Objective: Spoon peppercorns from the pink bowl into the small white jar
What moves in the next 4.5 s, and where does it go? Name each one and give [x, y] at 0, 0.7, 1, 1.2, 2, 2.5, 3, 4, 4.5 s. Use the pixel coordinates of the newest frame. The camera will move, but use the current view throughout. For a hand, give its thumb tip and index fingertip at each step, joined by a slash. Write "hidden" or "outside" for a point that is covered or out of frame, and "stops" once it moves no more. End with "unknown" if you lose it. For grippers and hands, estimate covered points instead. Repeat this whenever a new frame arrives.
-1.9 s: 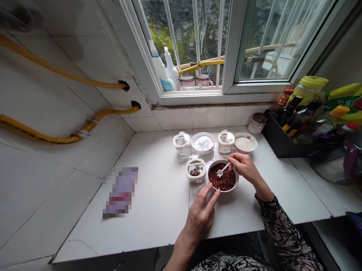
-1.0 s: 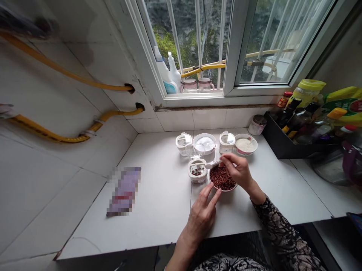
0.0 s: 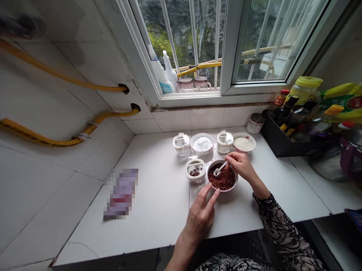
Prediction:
small white plastic spoon: [221, 168] [207, 162] [205, 165] [219, 164] [219, 168] [218, 169] [218, 171] [204, 165] [218, 171]
right hand: [225, 157]/[224, 162] [216, 157]/[213, 159] [218, 161]/[213, 164] [224, 156]/[223, 162] [223, 158]/[222, 165] [223, 158]/[222, 165] [222, 161]/[221, 166] [217, 162]/[212, 164] [221, 160]/[220, 167]

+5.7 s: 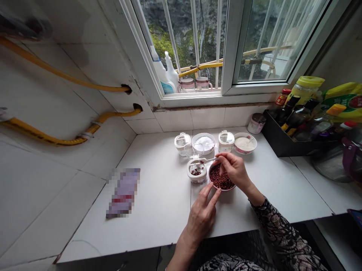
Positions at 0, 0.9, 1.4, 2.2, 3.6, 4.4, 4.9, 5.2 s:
small white plastic spoon: [209, 160] [219, 170] [220, 165] [219, 163] [221, 166] [202, 166] [220, 168] [219, 171]
right hand: [218, 156]/[215, 159] [223, 160]/[222, 166] [225, 154]/[225, 159] [225, 154]/[223, 160] [224, 155]/[225, 161] [212, 166]/[208, 167] [225, 158]/[225, 164] [222, 160]/[223, 165]

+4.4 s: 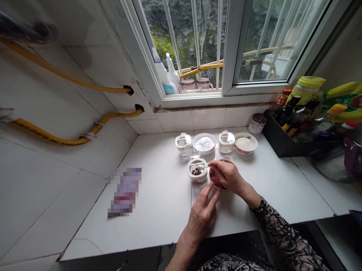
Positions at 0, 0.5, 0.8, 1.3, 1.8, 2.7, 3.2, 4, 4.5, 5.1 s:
small white plastic spoon: [203, 166] [221, 168] [220, 171] [220, 165] [207, 165] [222, 170] [221, 167] [222, 164] [219, 169] [220, 168]
right hand: [212, 166]/[208, 167] [225, 158]/[226, 164] [223, 160]/[224, 165] [224, 155]/[226, 159] [217, 163]/[214, 165] [224, 159]/[227, 166] [225, 155]/[227, 160] [227, 155]/[226, 160] [222, 160]/[223, 165] [225, 158]/[225, 164]

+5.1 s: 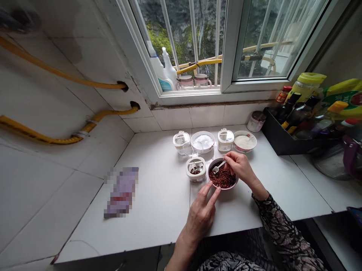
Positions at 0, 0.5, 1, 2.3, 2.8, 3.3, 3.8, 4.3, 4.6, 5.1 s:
small white plastic spoon: [219, 166] [220, 166] [218, 167] [220, 168] [220, 167] [219, 167] [216, 163] [209, 164] [218, 169] [219, 166]
right hand: [224, 157]/[224, 162] [224, 156]/[225, 162] [222, 157]/[224, 163] [224, 157]/[224, 163] [225, 156]/[226, 162] [223, 157]/[225, 163] [222, 153]/[224, 158] [219, 159]/[216, 162] [222, 158]/[224, 165] [224, 154]/[226, 160]

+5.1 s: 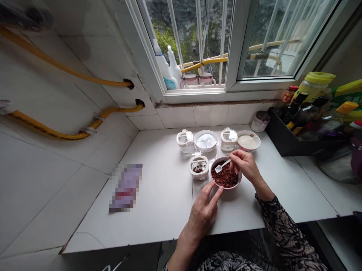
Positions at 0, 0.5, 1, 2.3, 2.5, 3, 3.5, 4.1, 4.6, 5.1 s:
right hand: [228, 154]/[230, 160] [225, 159]/[227, 165] [224, 158]/[226, 164] [226, 159]/[226, 166] [225, 159]/[226, 166] [227, 155]/[229, 162] [227, 155]/[230, 162] [226, 156]/[228, 162] [224, 151]/[224, 155] [229, 152]/[227, 157]

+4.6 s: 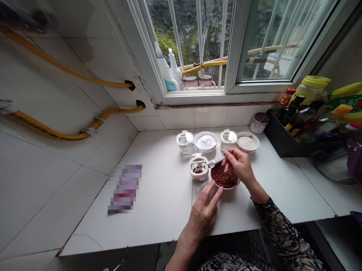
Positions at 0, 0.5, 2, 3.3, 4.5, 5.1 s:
small white plastic spoon: [217, 162] [221, 161] [206, 164] [220, 165] [222, 161] [225, 164]
left hand: [210, 201]/[223, 187] [209, 200]/[223, 187] [209, 200]/[223, 187] [209, 201]/[223, 187] [193, 201]/[195, 196] [191, 198]/[192, 202]
right hand: [223, 152]/[224, 156] [228, 153]/[226, 158] [215, 162]/[211, 163] [226, 154]/[226, 159] [231, 154]/[228, 156] [230, 156]/[229, 162]

